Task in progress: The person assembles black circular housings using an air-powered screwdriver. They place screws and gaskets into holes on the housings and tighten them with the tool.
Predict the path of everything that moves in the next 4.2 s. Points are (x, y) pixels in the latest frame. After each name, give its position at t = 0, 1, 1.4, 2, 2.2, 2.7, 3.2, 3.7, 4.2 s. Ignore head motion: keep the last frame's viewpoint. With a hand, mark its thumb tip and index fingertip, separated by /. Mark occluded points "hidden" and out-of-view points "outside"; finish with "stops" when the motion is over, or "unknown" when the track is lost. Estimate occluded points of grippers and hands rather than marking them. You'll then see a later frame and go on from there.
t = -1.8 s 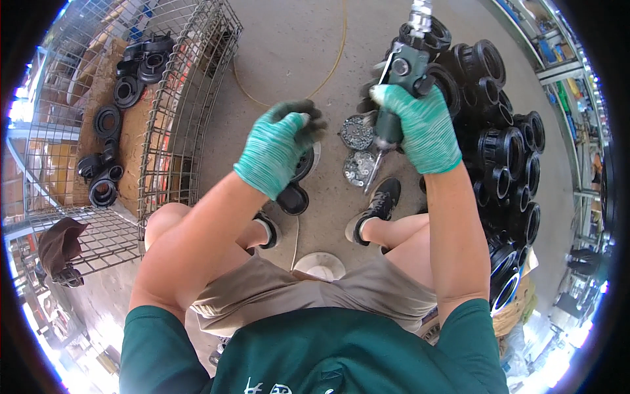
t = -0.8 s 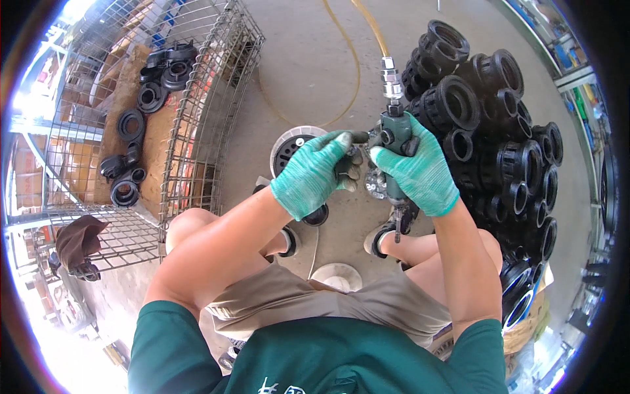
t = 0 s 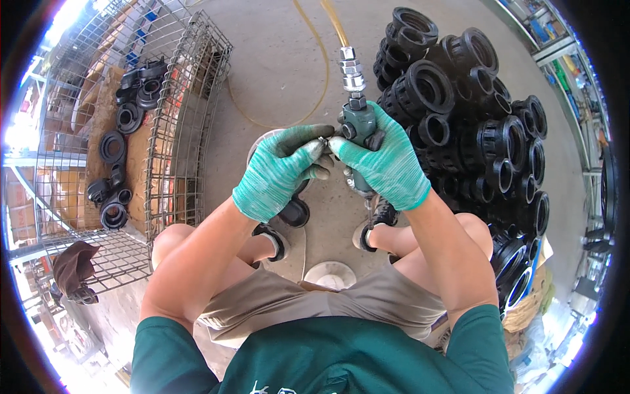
left hand: (322, 143)/(328, 129) (328, 156)/(332, 133) (324, 154)/(333, 137) (325, 155)/(331, 134) (325, 153)/(326, 134) (324, 146)/(322, 136) stops
right hand: (334, 144)/(343, 125) (330, 152)/(340, 138) (333, 148)/(340, 134) (333, 145)/(339, 134) (334, 143)/(343, 134) (336, 143)/(343, 127) (332, 145)/(344, 133) stops

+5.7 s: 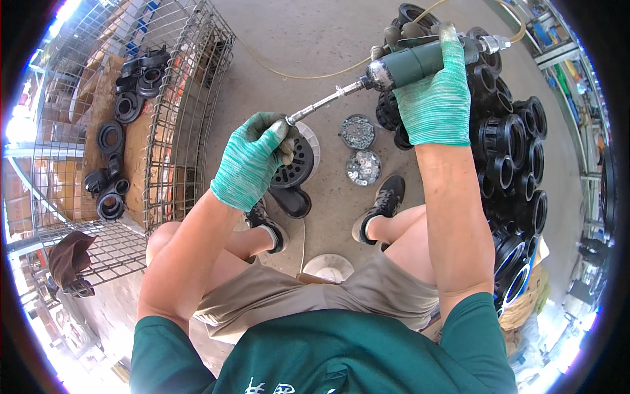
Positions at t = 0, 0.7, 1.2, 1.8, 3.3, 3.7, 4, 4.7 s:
green air-powered screwdriver: (411, 65) (404, 69) (403, 67) (373, 81) (302, 140) (339, 84) (399, 83) (464, 109)
small silver screw with washer: (288, 121) (287, 125) (282, 123) (291, 144) hidden (301, 163) stops
left hand: (284, 123)/(286, 121) (282, 125)/(286, 129) (276, 119)/(285, 125) (289, 151)/(290, 141) (304, 162)/(300, 161) (290, 153)/(294, 151) (296, 146)/(308, 141) (346, 135)/(345, 134)
right hand: (448, 31)/(419, 27) (433, 36)/(410, 33) (439, 36)/(415, 31) (360, 61)/(372, 46) (280, 165)/(274, 133) (307, 108)/(305, 78) (373, 80)/(376, 72) (448, 113)/(446, 93)

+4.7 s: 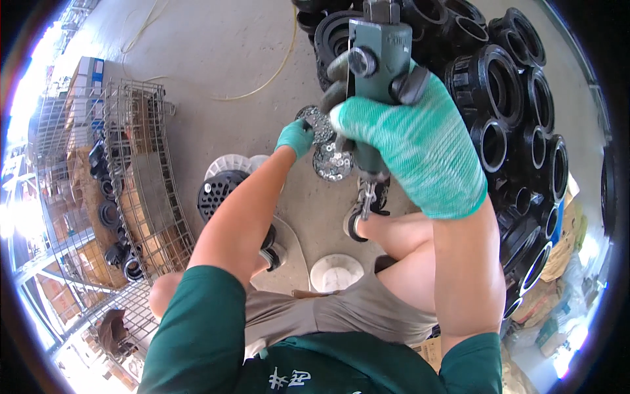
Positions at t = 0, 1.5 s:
green air-powered screwdriver: (375, 94) (274, 114)
left hand: (309, 132)/(309, 130) (226, 159)/(252, 152)
right hand: (342, 119)/(337, 82) (244, 151)/(250, 118)

